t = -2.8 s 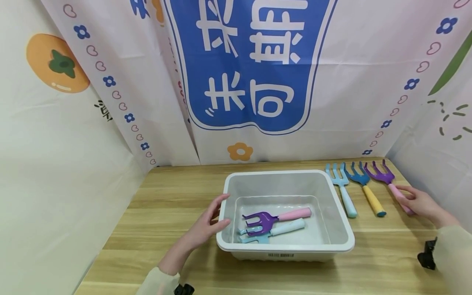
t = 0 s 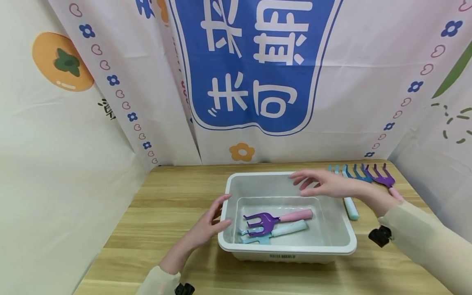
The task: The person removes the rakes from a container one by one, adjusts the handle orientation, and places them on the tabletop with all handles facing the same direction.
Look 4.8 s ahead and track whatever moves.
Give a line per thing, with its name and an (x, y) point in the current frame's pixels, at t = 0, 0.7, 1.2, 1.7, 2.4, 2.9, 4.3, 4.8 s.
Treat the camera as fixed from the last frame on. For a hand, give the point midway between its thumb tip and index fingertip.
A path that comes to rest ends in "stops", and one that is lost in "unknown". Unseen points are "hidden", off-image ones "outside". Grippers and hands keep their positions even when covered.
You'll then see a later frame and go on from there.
purple rake with pink handle: (279, 220) (279, 220) (279, 220) (279, 220) (280, 222) (280, 222) (277, 210) (276, 202)
right hand: (288, 186) (280, 208) (283, 213) (285, 217) (288, 218) (286, 218) (288, 210) (287, 203)

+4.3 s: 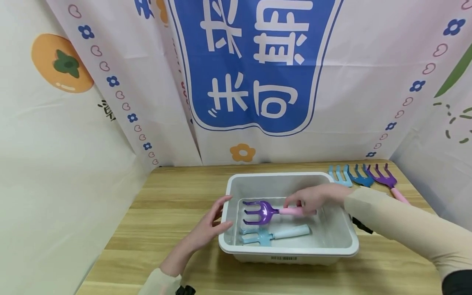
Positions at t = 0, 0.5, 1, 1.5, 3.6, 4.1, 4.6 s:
purple rake with pink handle: (278, 211) (277, 203) (285, 201) (302, 178) hidden hidden (376, 254)
right hand: (289, 211) (288, 204) (296, 203) (314, 189) unknown

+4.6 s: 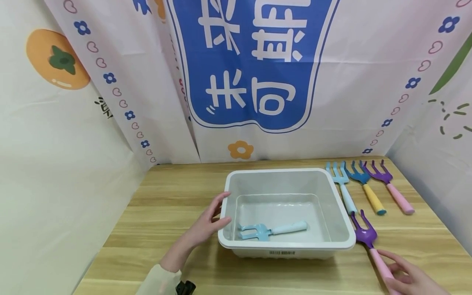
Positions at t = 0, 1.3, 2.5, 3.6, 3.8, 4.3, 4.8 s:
right hand: (372, 263) (363, 216) (292, 187) (278, 218) (280, 222) (282, 224) (288, 222)

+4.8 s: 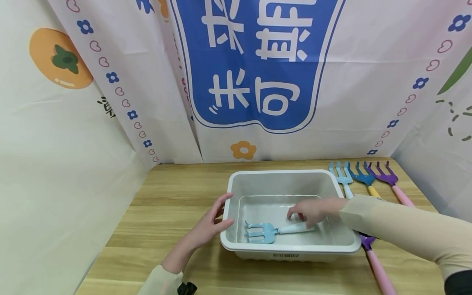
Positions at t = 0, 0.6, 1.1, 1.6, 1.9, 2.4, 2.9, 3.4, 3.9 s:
light blue rake: (279, 231) (279, 230) (280, 229) (279, 227) (280, 221) (280, 206) (290, 187) (323, 180) (377, 187)
right hand: (291, 223) (289, 226) (289, 225) (286, 225) (287, 220) (289, 206) (300, 193) (330, 192) (379, 202)

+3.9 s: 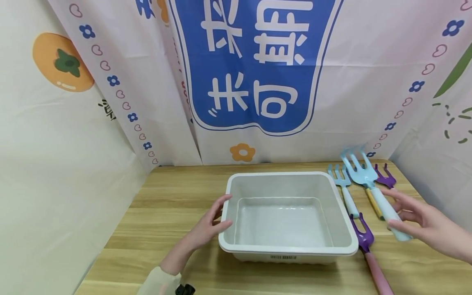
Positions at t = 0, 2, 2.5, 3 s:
light blue rake: (373, 188) hidden hidden (397, 252)

